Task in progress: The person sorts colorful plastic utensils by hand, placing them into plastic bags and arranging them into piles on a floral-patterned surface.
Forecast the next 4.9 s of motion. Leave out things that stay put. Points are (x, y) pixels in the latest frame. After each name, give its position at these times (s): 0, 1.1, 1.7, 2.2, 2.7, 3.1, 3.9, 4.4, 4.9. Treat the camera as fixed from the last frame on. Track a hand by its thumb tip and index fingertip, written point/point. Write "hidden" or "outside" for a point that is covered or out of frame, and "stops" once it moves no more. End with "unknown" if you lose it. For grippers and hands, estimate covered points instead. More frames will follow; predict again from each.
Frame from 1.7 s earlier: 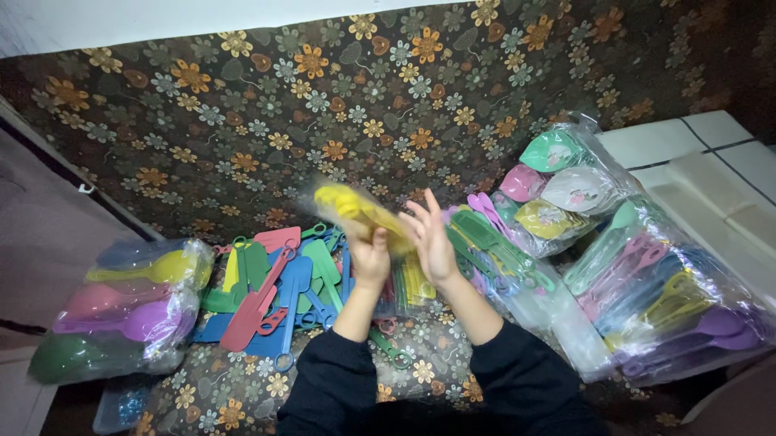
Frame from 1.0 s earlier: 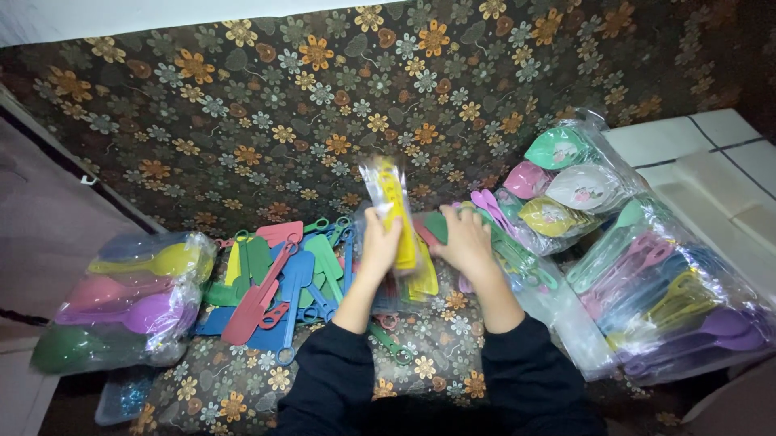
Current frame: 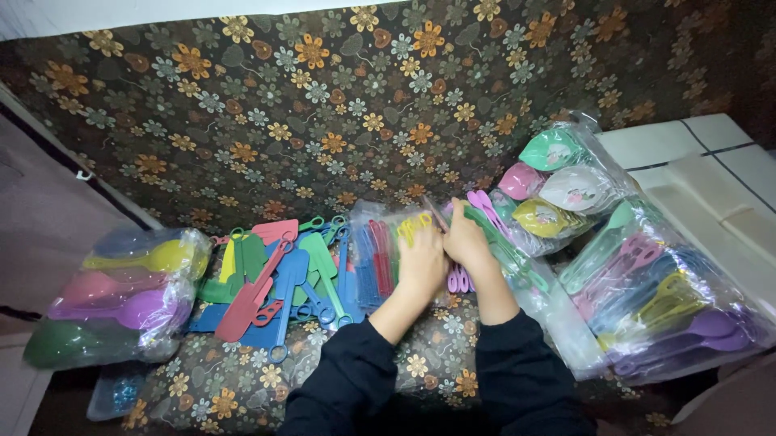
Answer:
bunch of bagged yellow utensils: (418, 236) (416, 235) (416, 237) (412, 236) (394, 237) (389, 235) (391, 270) stops
stack of bagged blue, red and yellow utensils: (381, 257) (381, 257) (381, 257) (382, 254) (369, 256) (364, 255) (371, 278) stops
bunch of bagged green utensils: (491, 235) (472, 229) (472, 219) (461, 221) (463, 216) (471, 193) (419, 213) (414, 206) (412, 207)
bagged pink spatulas: (439, 217) (443, 227) (449, 215) (445, 218) (450, 220) (457, 194) (394, 205) (384, 200) (387, 199)
bagged yellow plastic knife: hidden (469, 218) (471, 215) (462, 219) (465, 207) (453, 212) (425, 223) (409, 206) (418, 211)
left hand: (442, 257)/(436, 233) (463, 252)/(448, 249) (462, 259)/(464, 229) (446, 260)/(455, 241) (424, 255)/(424, 256) (433, 248)/(427, 243) (418, 211)/(410, 194) (421, 217)/(403, 193) (436, 224)/(404, 188)
right hand: (443, 234)/(450, 203) (476, 231)/(485, 220) (484, 224)/(482, 215) (449, 223)/(467, 222) (460, 240)/(472, 220) (468, 222)/(480, 197) (431, 212)/(423, 192) (415, 221)/(423, 216) (429, 213)/(428, 213)

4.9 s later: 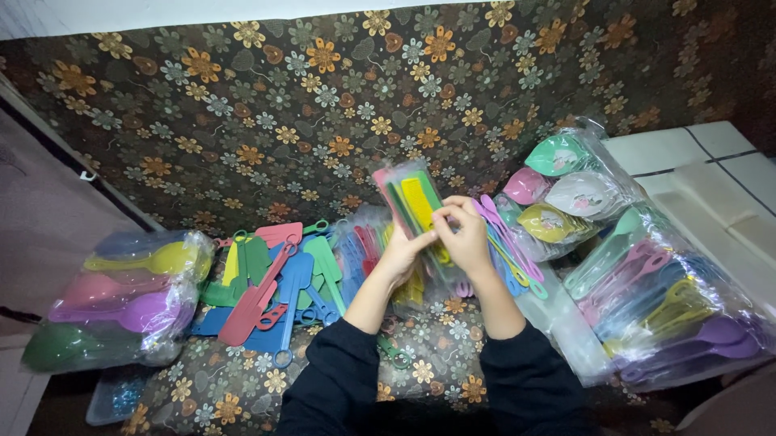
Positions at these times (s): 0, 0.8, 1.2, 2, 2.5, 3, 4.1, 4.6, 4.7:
bunch of bagged green utensils: (418, 212) (363, 214) (363, 214) (387, 207) (382, 208) (385, 211) (398, 202) stops
bagged pink spatulas: (393, 203) (344, 178) (341, 178) (354, 192) (358, 191) (357, 188) (364, 196) (351, 200) (353, 199)
bagged yellow plastic knife: (424, 216) (451, 231) (408, 257) (413, 272) stops
left hand: (442, 229)/(410, 192) (354, 212)/(360, 176) (353, 211)/(359, 175) (386, 206)/(379, 192) (384, 200)/(391, 190) (361, 201)/(382, 183) (377, 203)/(375, 188) (363, 196)/(366, 188) (362, 199)/(365, 191)
right hand: (435, 218)/(434, 218) (454, 223)/(452, 221) (407, 257)/(406, 250) (398, 244)/(411, 226) (402, 244)/(413, 235) (392, 263)/(412, 240) (406, 234)/(425, 215) (418, 223)/(425, 208) (418, 230)/(418, 217)

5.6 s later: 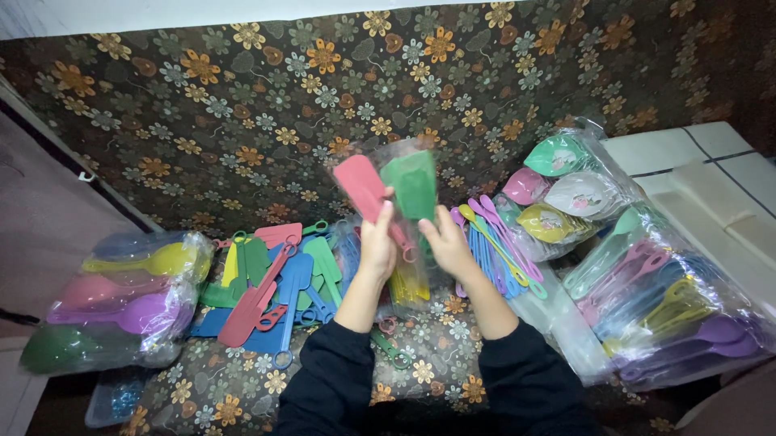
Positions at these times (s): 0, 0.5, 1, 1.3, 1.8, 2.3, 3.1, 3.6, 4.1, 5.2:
bunch of bagged green utensils: (413, 199) (402, 228) (404, 245) (407, 247) (429, 223) (464, 199) (419, 238) (429, 260) (426, 274) (427, 266)
bagged pink spatulas: (373, 203) (344, 193) (357, 191) (351, 193) (358, 204) (386, 218) (381, 211) (411, 227) (397, 221) (392, 217)
left hand: (394, 200)/(389, 185) (357, 193)/(361, 174) (369, 201)/(377, 187) (378, 202)/(370, 179) (355, 192)/(373, 186) (389, 208)/(391, 201) (381, 202)/(385, 192) (417, 219)/(420, 207) (399, 211)/(400, 202) (390, 207)/(393, 206)
right hand: (413, 222)/(415, 209) (410, 230)/(403, 210) (409, 243)/(395, 243) (406, 242)/(399, 253) (432, 218)/(426, 219) (461, 206)/(461, 184) (433, 253)/(437, 243) (428, 219)/(431, 243) (381, 276)/(407, 236) (405, 239)/(420, 220)

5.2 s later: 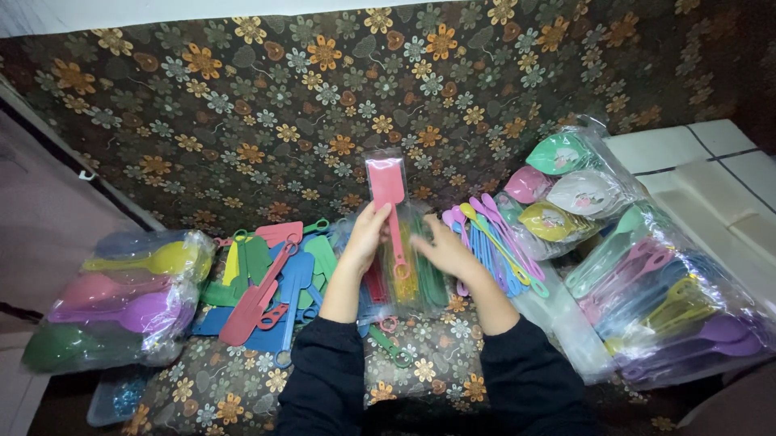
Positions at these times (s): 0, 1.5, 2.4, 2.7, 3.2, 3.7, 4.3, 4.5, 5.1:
bagged pink spatulas: (393, 216) (402, 187) (495, 191) (450, 216) (391, 220) (430, 243) (430, 260) (430, 257) (430, 265)
left hand: (391, 206)/(394, 204) (364, 196)/(348, 190) (408, 220)/(411, 213) (409, 217)/(411, 207) (365, 192)/(360, 186) (409, 209)/(401, 189) (384, 204)/(390, 201) (385, 205)/(392, 201) (392, 209)/(398, 206)
right hand: (406, 237)/(421, 219) (430, 227)/(427, 197) (501, 193)/(500, 186) (452, 217)/(449, 202) (429, 233)/(425, 222) (429, 246)/(421, 217) (410, 255)/(415, 235) (413, 254)/(417, 236) (560, 316)/(562, 312)

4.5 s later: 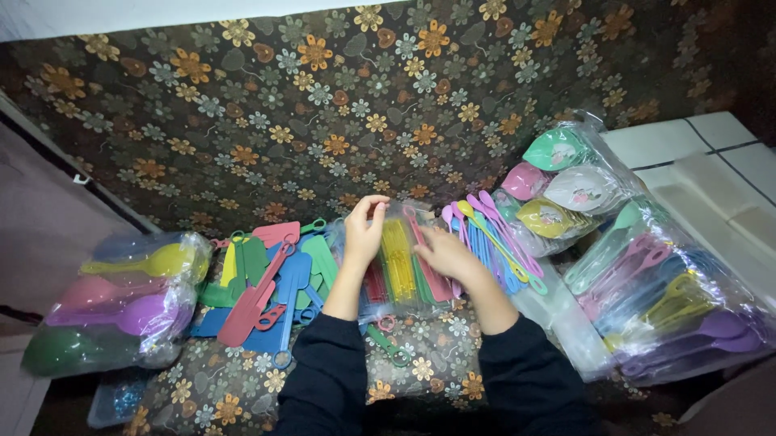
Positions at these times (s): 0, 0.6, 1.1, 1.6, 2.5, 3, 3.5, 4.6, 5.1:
clear plastic sleeve: hidden (560, 315) (605, 262) (377, 201) (361, 219) (377, 209) (379, 202) (386, 207) (386, 210)
dark green plastic knife: (239, 269) (239, 269) (239, 269) (239, 269) (239, 269) (239, 269) (239, 269) (240, 257) (265, 203)
left hand: (381, 204)/(388, 200) (388, 207)/(394, 205) (387, 209)/(395, 206) (366, 195)/(365, 182) (313, 219)/(309, 215) (333, 211)/(329, 212) (318, 210)/(322, 207) (226, 277)/(231, 265) (258, 213)/(252, 200)
right hand: (410, 252)/(414, 234) (559, 312)/(561, 308) (614, 262)/(618, 269) (391, 226)/(392, 195) (401, 230)/(401, 231) (423, 203)/(429, 203) (435, 195)/(434, 190) (425, 201)/(423, 200) (421, 205)/(418, 203)

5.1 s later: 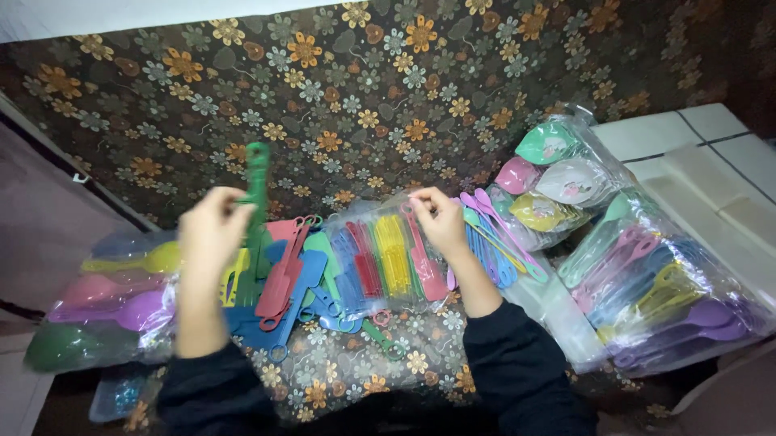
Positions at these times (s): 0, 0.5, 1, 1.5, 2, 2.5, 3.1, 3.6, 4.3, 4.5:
clear plastic sleeve: (378, 206) (385, 217) (374, 215) (404, 221) (412, 225) (408, 234) stops
dark green plastic knife: (256, 200) (397, 208) (399, 222) (451, 198) (451, 191) (451, 189) (448, 189) (442, 190) (437, 196) (430, 200)
left hand: (251, 210)/(245, 197) (396, 216)/(391, 215) (399, 229)/(398, 224) (388, 227)/(373, 192) (397, 227)/(397, 233) stops
right hand: (413, 201)/(410, 198) (391, 212)/(392, 211) (407, 197)/(402, 193) (463, 173)/(461, 181) (478, 174)/(480, 182) (480, 174)/(481, 180) (478, 174)/(479, 180) (470, 173)/(472, 179) (459, 176)/(463, 179) (451, 177)/(455, 180)

